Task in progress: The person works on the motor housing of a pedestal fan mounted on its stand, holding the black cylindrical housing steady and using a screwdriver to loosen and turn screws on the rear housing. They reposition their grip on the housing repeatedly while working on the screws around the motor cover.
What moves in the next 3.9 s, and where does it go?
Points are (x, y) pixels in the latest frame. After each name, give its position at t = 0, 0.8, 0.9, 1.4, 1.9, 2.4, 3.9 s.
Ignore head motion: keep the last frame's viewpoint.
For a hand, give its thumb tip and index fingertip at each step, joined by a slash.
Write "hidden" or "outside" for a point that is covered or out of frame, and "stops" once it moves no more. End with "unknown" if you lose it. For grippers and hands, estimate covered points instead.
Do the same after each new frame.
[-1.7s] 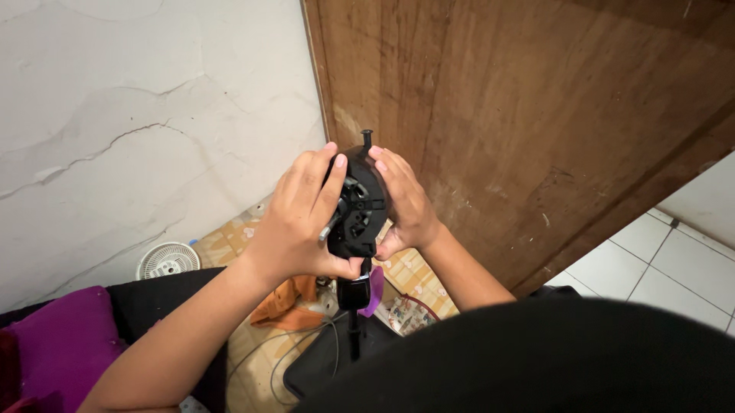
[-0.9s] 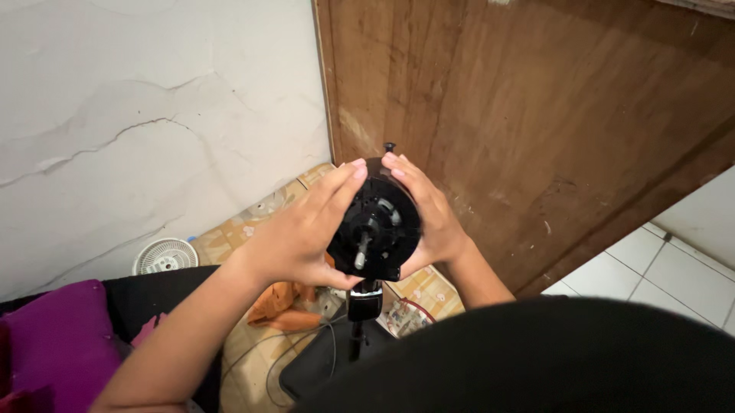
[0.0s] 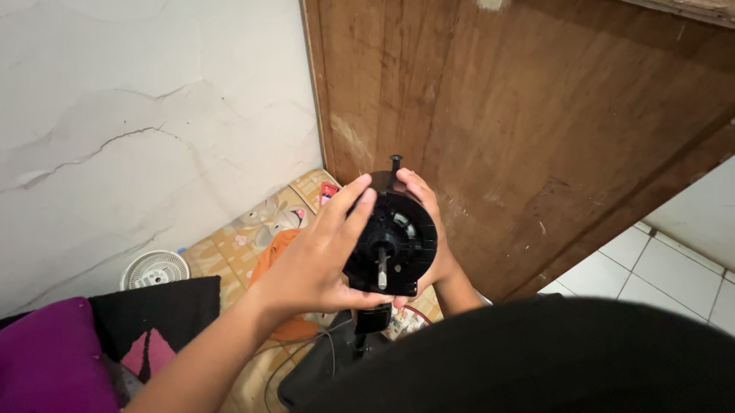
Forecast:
left hand: (388, 300)/(374, 192) (383, 294)/(382, 244) (381, 300)/(383, 245) (384, 299)/(385, 237) (369, 291)/(374, 218) (379, 288)/(361, 194) (361, 283)/(355, 265)
right hand: (396, 311)/(407, 177) (391, 296)/(425, 188) (393, 304)/(426, 193) (397, 302)/(430, 187) (404, 301)/(435, 188) (418, 287)/(434, 181) (401, 285)/(431, 206)

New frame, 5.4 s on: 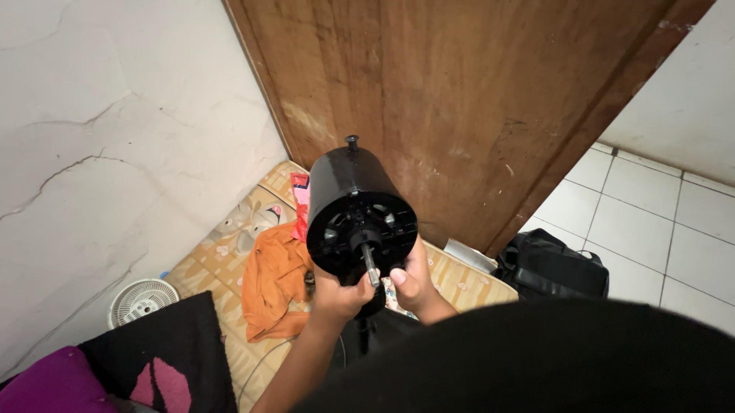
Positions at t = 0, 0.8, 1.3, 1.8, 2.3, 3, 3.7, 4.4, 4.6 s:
black fan motor housing: (359, 215) (362, 210) (360, 208) (358, 205) (360, 210) (356, 212) (356, 211) (374, 216) (376, 212)
left hand: (374, 273)/(357, 231) (376, 265)/(364, 230) (363, 265)/(344, 255) (352, 263)/(343, 251) (356, 268)/(343, 250) (368, 288)/(306, 193) (353, 270)/(316, 184) (366, 282)/(339, 193) (367, 278)/(342, 191)
right hand: (394, 273)/(384, 218) (386, 275)/(408, 277) (384, 270)/(412, 277) (381, 265)/(409, 274) (382, 270)/(401, 267) (373, 274)/(395, 203) (387, 265)/(373, 162) (399, 283)/(401, 182) (399, 276)/(402, 179)

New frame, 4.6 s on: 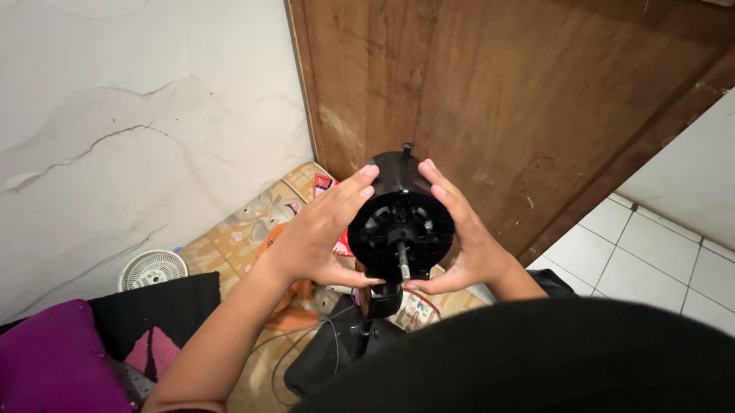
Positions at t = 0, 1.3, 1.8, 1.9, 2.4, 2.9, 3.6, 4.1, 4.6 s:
black fan motor housing: (400, 217) (397, 204) (396, 202) (396, 202) (390, 197) (393, 197) (393, 191) (391, 193) (375, 196)
left hand: (379, 279)/(374, 190) (375, 265)/(368, 172) (373, 260)/(367, 167) (373, 258)/(367, 165) (369, 251)/(362, 156) (371, 250)/(367, 160) (377, 248)/(342, 157) (386, 221)/(347, 174) (371, 222)/(339, 177)
right hand: (410, 283)/(431, 188) (412, 270)/(424, 167) (410, 265)/(424, 164) (409, 262)/(425, 163) (407, 255)/(416, 154) (408, 255)/(420, 157) (406, 247)/(419, 149) (404, 253)/(418, 157) (414, 270)/(415, 153)

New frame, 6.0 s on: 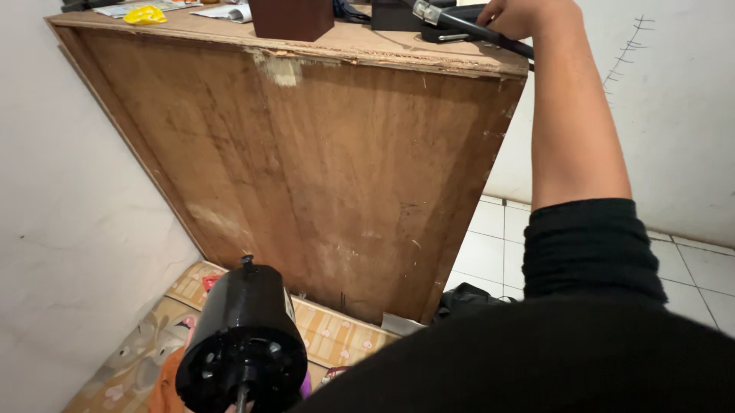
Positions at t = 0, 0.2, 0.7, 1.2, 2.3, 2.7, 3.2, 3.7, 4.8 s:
black fan motor housing: (245, 342) (246, 339) (263, 336) (261, 335) (292, 337) (247, 367) stops
black-handled screwdriver: (469, 36) (469, 36) (472, 27) (532, 5) (406, 209) (305, 372) (294, 345) (289, 344) outside
thick black cable: (482, 32) (471, 26) (447, 51) (447, 51) (447, 51) (447, 51) (447, 51) (447, 51) hidden
small silver screw: hidden hidden hidden hidden hidden hidden (241, 343) (234, 349) (208, 403)
left hand: (249, 388)/(211, 322) (246, 387)/(206, 315) (267, 385)/(207, 318) (263, 389)/(206, 315) (280, 386)/(216, 324) (263, 383)/(247, 362) (229, 360)/(227, 340) (226, 358)/(226, 333) (224, 412)/(209, 391)
right hand: (484, 39)/(472, 28) (482, 31)/(463, 23) (476, 28)/(462, 18) (503, 35)/(518, 21) unknown

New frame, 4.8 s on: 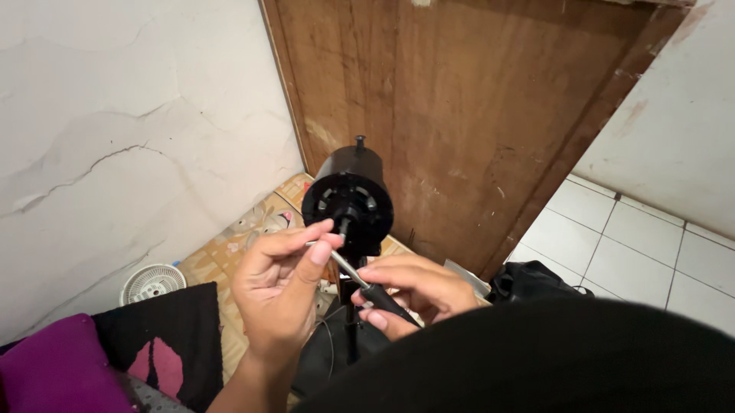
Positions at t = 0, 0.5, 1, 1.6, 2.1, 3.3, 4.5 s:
black fan motor housing: (348, 200) (348, 200) (348, 200) (364, 217) (390, 196) (401, 198) (395, 200)
black-handled screwdriver: (370, 289) (384, 290) (381, 279) (426, 244) (450, 221) (445, 218) (474, 210)
small silver screw: (312, 243) (323, 236) (333, 229) (389, 191) (404, 175) (405, 183) hidden
left hand: (321, 254)/(314, 236) (327, 251)/(344, 243) (334, 242)/(363, 231) (354, 210)/(370, 167) (374, 169)/(390, 148) (387, 169)/(401, 149) (388, 182)/(392, 152)
right hand: (373, 310)/(368, 275) (379, 302)/(383, 275) (382, 289)/(384, 264) (423, 259)/(426, 233) (446, 233)/(448, 212) (442, 230)/(443, 207) (469, 223)/(471, 201)

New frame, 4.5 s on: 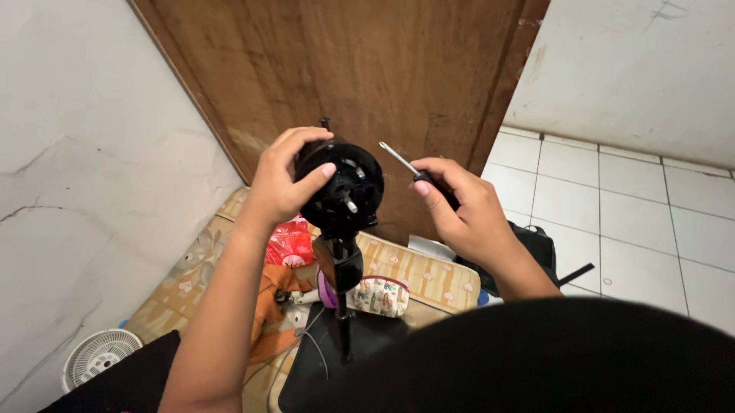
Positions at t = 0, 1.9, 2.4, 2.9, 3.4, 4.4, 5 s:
black-handled screwdriver: (420, 176) hidden (364, 170) (368, 167) (358, 175) (390, 163) (384, 161)
left hand: (330, 170)/(326, 139) (320, 173)/(319, 144) (324, 154)/(330, 138) (331, 147)/(336, 133) (331, 146)/(336, 132) (343, 167)/(340, 133) (344, 163)/(341, 130)

